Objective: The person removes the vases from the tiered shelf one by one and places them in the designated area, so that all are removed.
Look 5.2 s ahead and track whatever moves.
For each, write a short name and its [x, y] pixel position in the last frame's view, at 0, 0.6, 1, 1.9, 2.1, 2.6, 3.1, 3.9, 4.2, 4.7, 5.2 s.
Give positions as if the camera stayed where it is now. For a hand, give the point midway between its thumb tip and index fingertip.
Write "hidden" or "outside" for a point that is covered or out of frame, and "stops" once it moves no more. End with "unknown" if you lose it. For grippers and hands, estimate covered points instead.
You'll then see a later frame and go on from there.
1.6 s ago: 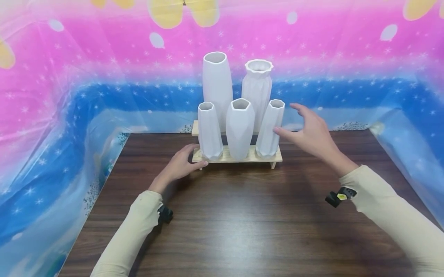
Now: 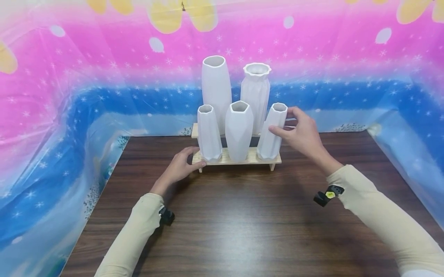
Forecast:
slim white ribbed vase: [272, 132] [292, 133] [316, 131] [346, 134] [351, 132] [355, 125] [355, 120] stops
right hand: [269, 122] [289, 121] [314, 120] [344, 121] [347, 120] [353, 113] [353, 107] [348, 109] [351, 109] [350, 110] [357, 109]

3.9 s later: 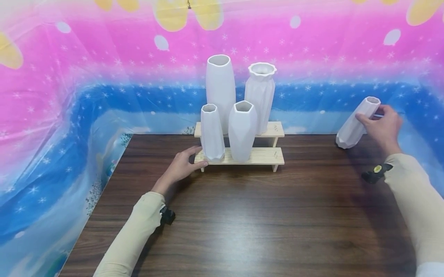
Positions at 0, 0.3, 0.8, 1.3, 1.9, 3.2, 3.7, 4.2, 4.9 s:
right hand: [354, 111] [356, 111] [356, 112] [363, 111] [359, 108] [283, 121] [258, 128] [242, 128] [238, 130]

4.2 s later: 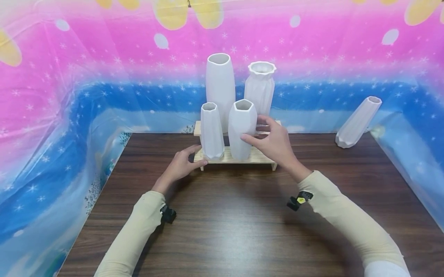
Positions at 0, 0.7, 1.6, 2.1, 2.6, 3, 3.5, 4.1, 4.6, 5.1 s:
white faceted vase with pentagonal mouth: [242, 131] [242, 131] [242, 131] [248, 131] [262, 132] [275, 131] [293, 128] [314, 122] [324, 117] [332, 115]
right hand: [242, 127] [237, 128] [237, 128] [243, 129] [256, 130] [269, 129] [286, 127] [307, 120] [316, 116] [324, 113]

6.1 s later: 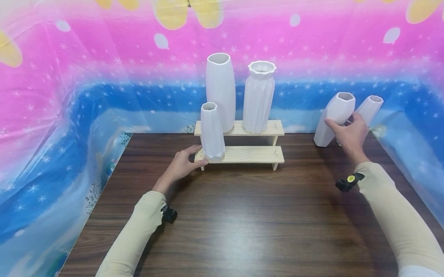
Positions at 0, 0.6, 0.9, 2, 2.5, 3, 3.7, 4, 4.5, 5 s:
right hand: [326, 116] [327, 116] [329, 117] [314, 125] [285, 126] [257, 127] [223, 126] [215, 127] [208, 128] [207, 129]

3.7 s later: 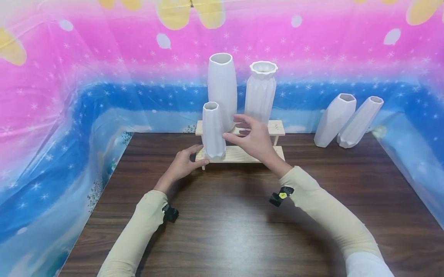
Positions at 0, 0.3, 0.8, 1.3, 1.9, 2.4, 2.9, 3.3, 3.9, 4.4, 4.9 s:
slim white ribbed vase: [214, 131] [214, 131] [213, 131] [213, 132] [216, 132] [229, 132] [248, 134] [264, 135] [288, 132] [301, 132] [309, 128]
right hand: [224, 126] [216, 127] [209, 128] [209, 129] [213, 129] [224, 129] [243, 131] [259, 131] [282, 129] [295, 129] [302, 125]

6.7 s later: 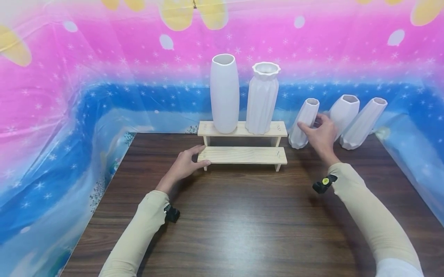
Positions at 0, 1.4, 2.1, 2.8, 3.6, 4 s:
right hand: [297, 119] [302, 124] [290, 106] [271, 94] [259, 94] [259, 94]

